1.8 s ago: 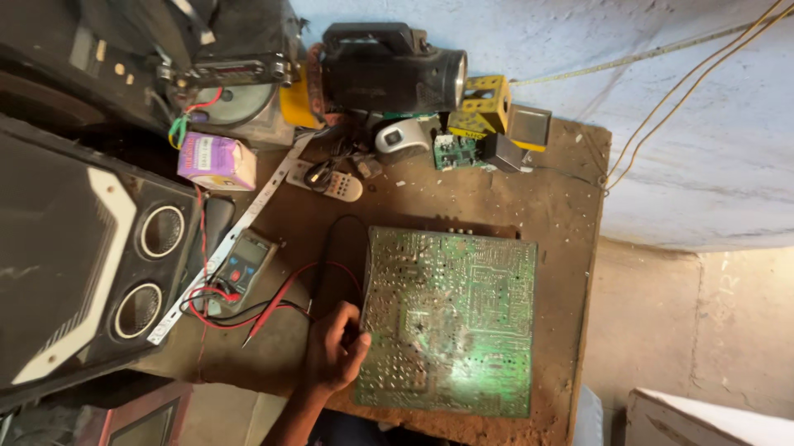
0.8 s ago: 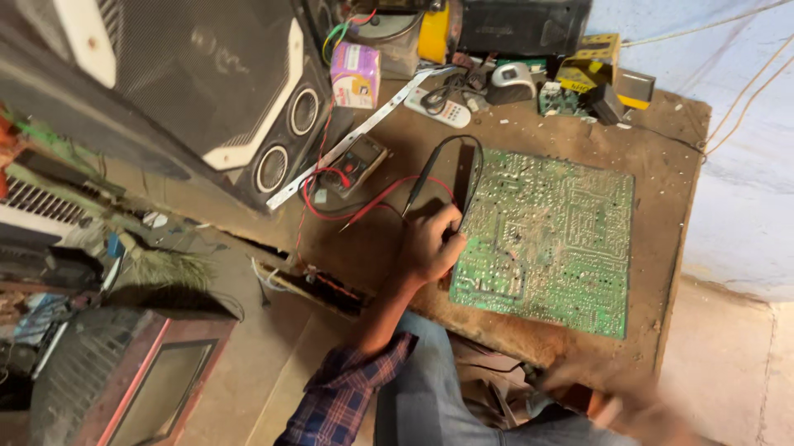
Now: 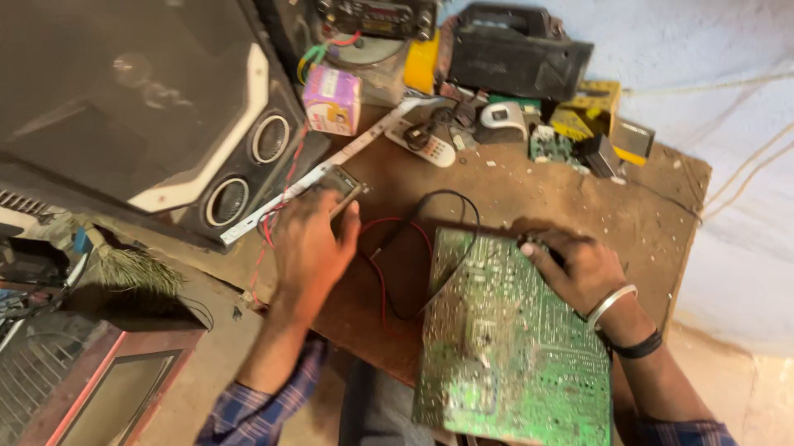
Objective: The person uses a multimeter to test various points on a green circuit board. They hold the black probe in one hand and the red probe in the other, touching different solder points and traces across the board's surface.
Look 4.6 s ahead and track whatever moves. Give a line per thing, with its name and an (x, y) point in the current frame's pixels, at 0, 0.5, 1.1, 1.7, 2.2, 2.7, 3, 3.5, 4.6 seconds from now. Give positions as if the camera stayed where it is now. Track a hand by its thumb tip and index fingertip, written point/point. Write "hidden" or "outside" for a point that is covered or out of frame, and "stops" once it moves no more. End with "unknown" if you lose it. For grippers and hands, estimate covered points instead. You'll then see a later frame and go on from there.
digital multimeter: (325, 202) (327, 206) (224, 287) (273, 256) (292, 244) (387, 228) (387, 248) (395, 245) (395, 245)
red multimeter probe: (342, 249) (342, 249) (395, 350) (636, 250) (695, 247) (547, 229) (555, 224) (555, 217) (539, 242)
black multimeter probe: (397, 230) (397, 230) (424, 313) (592, 272) (654, 257) (517, 266) (511, 265) (526, 241) (472, 166)
left hand: (359, 209)/(341, 204) (345, 223)/(327, 222) (156, 334)/(263, 269) unknown
right hand: (530, 257)/(534, 246) (485, 320)/(479, 279) (410, 404)/(402, 316) (739, 154)/(727, 158) (793, 238)/(695, 237) (555, 228)/(535, 221) (559, 229)/(546, 216) (553, 231)/(551, 212) (518, 228)/(504, 218)

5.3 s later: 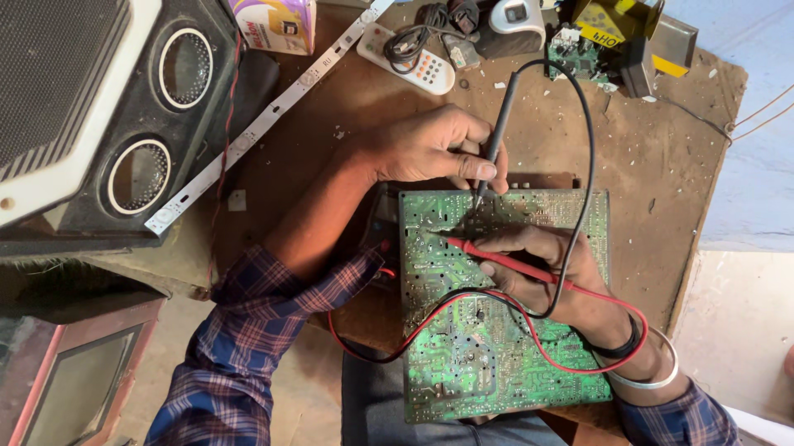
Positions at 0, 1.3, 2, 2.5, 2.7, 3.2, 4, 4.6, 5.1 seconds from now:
red multimeter probe: (511, 264) (515, 249) (514, 249) (518, 251) (520, 250) (557, 233) (563, 241) stops
right hand: (495, 270)/(488, 250) (501, 257)/(486, 237) (502, 255)/(487, 233) (507, 255)/(492, 236) (505, 254)/(490, 236) (543, 227)/(517, 208) (517, 245)/(521, 230) (518, 238)/(523, 228) (517, 236)/(523, 224)

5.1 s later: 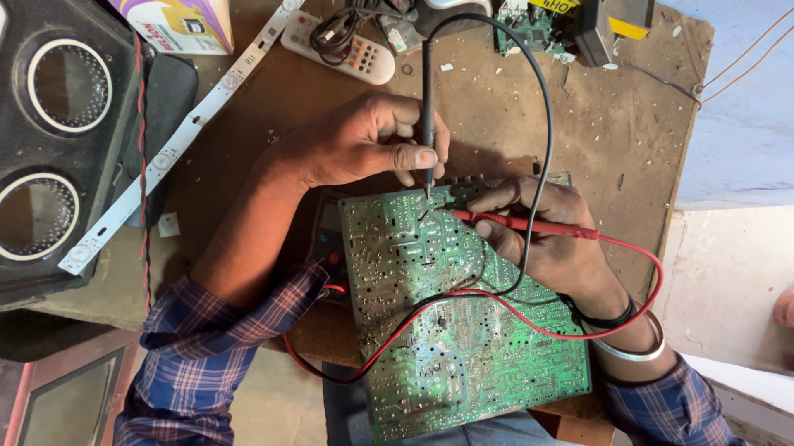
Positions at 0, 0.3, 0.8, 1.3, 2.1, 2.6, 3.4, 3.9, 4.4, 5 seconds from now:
red multimeter probe: (524, 224) (526, 223) (525, 221) (524, 223) (522, 221) (528, 218) (523, 253) (525, 252) (526, 250) (521, 269)
black multimeter probe: (428, 115) (424, 119) (423, 117) (420, 115) (412, 115) (425, 112) (421, 115) (418, 117) stops
right hand: (475, 228)/(482, 213) (478, 226)/(482, 214) (479, 223)/(479, 212) (479, 224)/(481, 213) (475, 222)/(480, 210) (481, 220)/(484, 207) (479, 266)/(467, 259) (482, 259)/(468, 257) (478, 259)/(468, 257) (462, 282)/(459, 260)

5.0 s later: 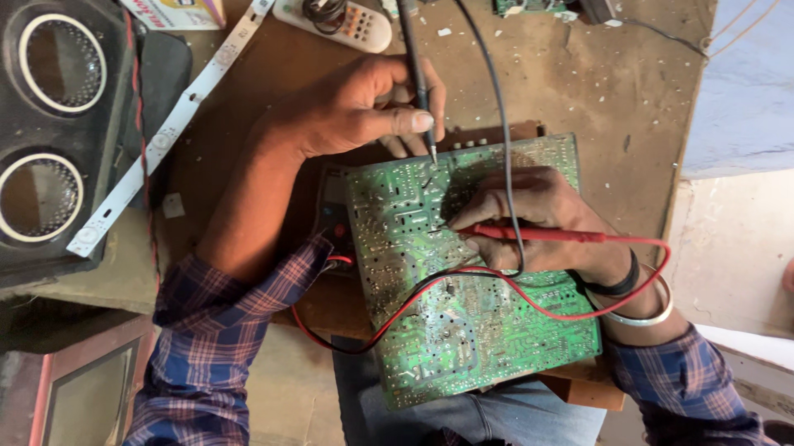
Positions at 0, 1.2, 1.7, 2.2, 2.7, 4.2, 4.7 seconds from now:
red multimeter probe: (530, 233) (547, 218) (559, 221) (552, 224) (548, 226) (580, 192) (583, 193)
right hand: (470, 250)/(466, 227) (478, 233)/(486, 226) (490, 238)/(497, 234) (486, 246)/(493, 236) (482, 247)/(489, 235) (519, 191)/(519, 182) (522, 202)/(518, 197)

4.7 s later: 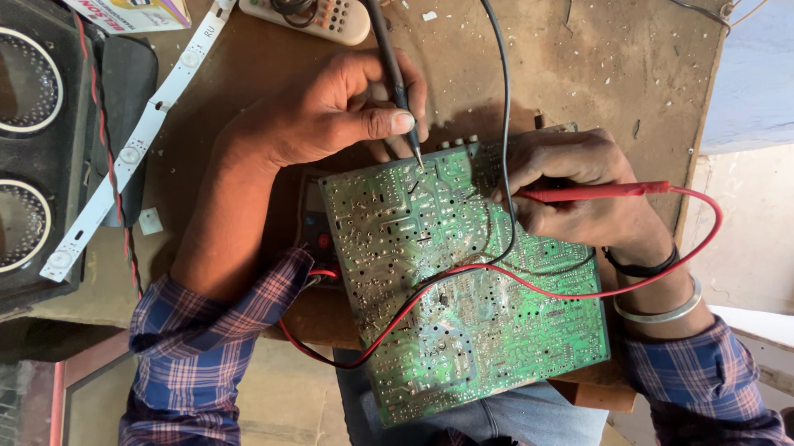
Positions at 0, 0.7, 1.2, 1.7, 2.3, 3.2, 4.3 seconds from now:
red multimeter probe: (579, 193) (575, 197) (572, 194) (523, 237) (500, 228) (463, 234) (498, 219)
black multimeter probe: (397, 84) (395, 85) (393, 84) (379, 82) (379, 80) (382, 77) (393, 84)
right hand: (515, 203)/(509, 199) (507, 203)/(507, 196) (508, 203)/(504, 196) (468, 238)/(461, 226) (455, 235)/(466, 218) (452, 247)/(442, 228) (495, 220)/(475, 217)

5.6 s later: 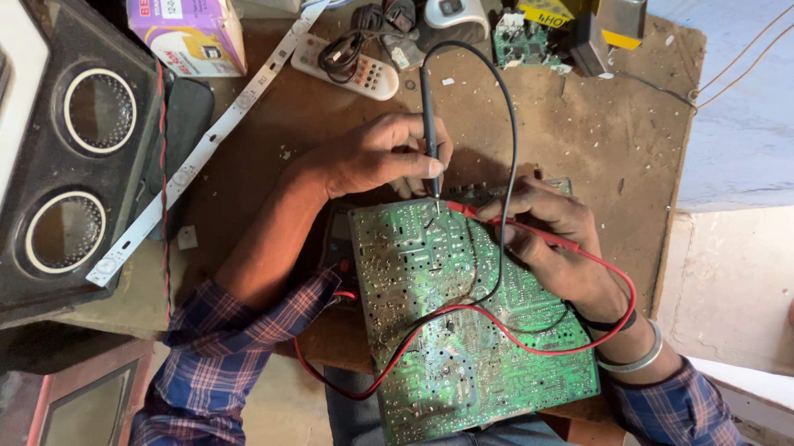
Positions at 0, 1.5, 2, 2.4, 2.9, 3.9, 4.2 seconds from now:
green circuit board: (474, 307) (474, 307) (474, 307) (474, 307) (474, 307) (473, 277) (471, 256)
red multimeter probe: (515, 227) (536, 254) (532, 274) (534, 257) (506, 265) (435, 242) (470, 204)
black multimeter probe: (431, 134) (429, 134) (425, 133) (427, 133) (430, 137) (373, 80) (394, 67)
left hand: (438, 172)/(440, 168) (437, 168)/(437, 165) (433, 167)/(435, 163) (434, 170)/(436, 165) (438, 174)/(439, 168) (410, 84)/(407, 70) (422, 89)/(426, 91)
right hand: (506, 235)/(489, 217) (492, 256)/(485, 255) (487, 264)/(482, 259) (491, 256)/(489, 251) (484, 267)/(477, 255) (425, 321)/(402, 226) (473, 257)/(447, 187)

